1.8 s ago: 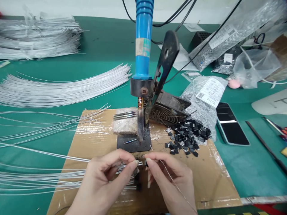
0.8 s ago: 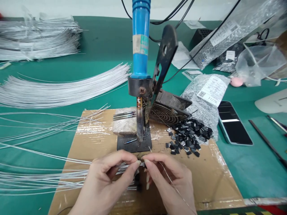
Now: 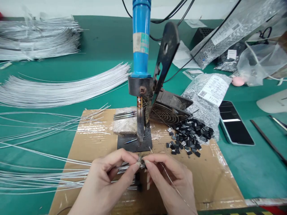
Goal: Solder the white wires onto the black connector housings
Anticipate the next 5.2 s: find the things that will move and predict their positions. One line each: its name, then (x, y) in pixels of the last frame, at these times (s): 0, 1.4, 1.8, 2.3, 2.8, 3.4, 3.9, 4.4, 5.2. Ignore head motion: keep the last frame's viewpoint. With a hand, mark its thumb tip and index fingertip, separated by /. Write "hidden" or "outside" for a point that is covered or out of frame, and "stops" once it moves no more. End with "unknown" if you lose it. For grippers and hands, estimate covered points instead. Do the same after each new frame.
white wire pair: (67, 159) (67, 157) (68, 157) (67, 158) (68, 159) (66, 157) (65, 154) (62, 153) (61, 152)
black connector housing: (143, 163) (143, 164) (144, 164) (144, 164) (145, 161) (143, 154) (142, 147) stops
thin silver solder wire: (172, 183) (172, 181) (173, 180) (173, 180) (173, 179) (171, 173) (167, 180) stops
left hand: (139, 165)/(140, 171) (143, 164)/(140, 170) (140, 164)/(140, 173) (143, 163)/(141, 172) (141, 161)/(141, 169) (139, 153)/(139, 162) (139, 148)/(138, 155) (138, 144)/(138, 151) (137, 146)/(138, 152)
right hand: (146, 162)/(142, 165) (145, 161)/(141, 162) (146, 160)/(141, 160) (146, 161)/(142, 161) (154, 159)/(147, 155) (165, 158)/(164, 175) (154, 158)/(157, 173) stops

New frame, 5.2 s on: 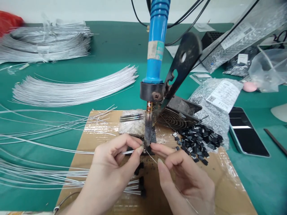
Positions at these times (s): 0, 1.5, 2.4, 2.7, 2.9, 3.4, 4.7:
thin silver solder wire: (174, 185) (173, 187) (172, 187) (171, 187) (172, 187) (172, 188) (167, 187)
right hand: (160, 161)/(164, 177) (158, 162)/(161, 177) (157, 162)/(160, 176) (157, 162)/(159, 175) (156, 163)/(159, 175) (156, 162)/(157, 175) (158, 163)/(156, 173)

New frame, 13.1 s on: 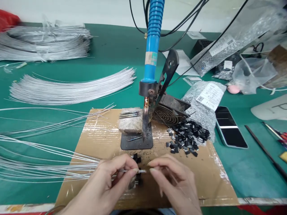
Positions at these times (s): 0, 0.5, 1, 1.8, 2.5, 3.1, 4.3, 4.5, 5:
thin silver solder wire: (178, 185) (192, 179) (194, 180) (178, 178) (171, 176) (169, 169) (166, 168) stops
white wire pair: (72, 155) (76, 153) (77, 154) (78, 151) (80, 149) (81, 148) (83, 137) stops
black connector housing: (172, 147) (172, 146) (169, 154) (151, 158) (145, 158) (147, 155) (146, 140) stops
left hand: (138, 167)/(136, 181) (139, 165)/(138, 173) (139, 163)/(138, 171) (139, 161)/(138, 171) (141, 159)/(141, 167) (141, 156)/(140, 162) (140, 141)/(141, 148) stops
right hand: (151, 166)/(150, 169) (174, 152)/(173, 149) (171, 157)/(169, 158) (151, 157)/(148, 161) (147, 157)/(142, 159) (165, 156)/(155, 143) (154, 152)/(158, 165) (156, 149)/(158, 162) (157, 150)/(159, 163)

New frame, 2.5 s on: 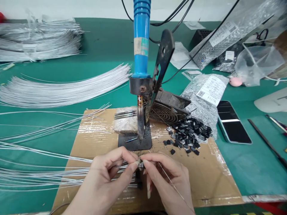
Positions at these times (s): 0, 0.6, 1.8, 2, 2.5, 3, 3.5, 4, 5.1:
thin silver solder wire: (171, 182) (168, 172) (166, 172) (167, 170) (167, 170) (167, 171) stops
white wire pair: (70, 157) (70, 156) (70, 144) (69, 144) (69, 143) (67, 142) (66, 142) (66, 142) (62, 143)
black connector housing: (142, 162) (144, 159) (142, 143) stops
left hand: (138, 162)/(139, 171) (138, 159)/(138, 167) (136, 144)/(138, 151) (136, 143)/(137, 149) (136, 144)/(138, 150) (136, 144)/(139, 150) (137, 143)/(139, 150) (136, 145)/(138, 151) (137, 144)/(140, 151)
right hand: (144, 161)/(139, 163) (164, 158)/(153, 145) (152, 155)/(156, 169) (154, 152)/(156, 166) (155, 152)/(157, 167) (154, 152)/(156, 167) (154, 151)/(156, 167) (153, 152)/(157, 167) (152, 152)/(155, 166)

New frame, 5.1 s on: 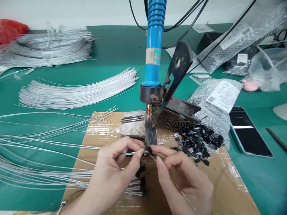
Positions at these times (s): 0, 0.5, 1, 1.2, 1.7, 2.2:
thin silver solder wire: (174, 183) (174, 183) (170, 184) stops

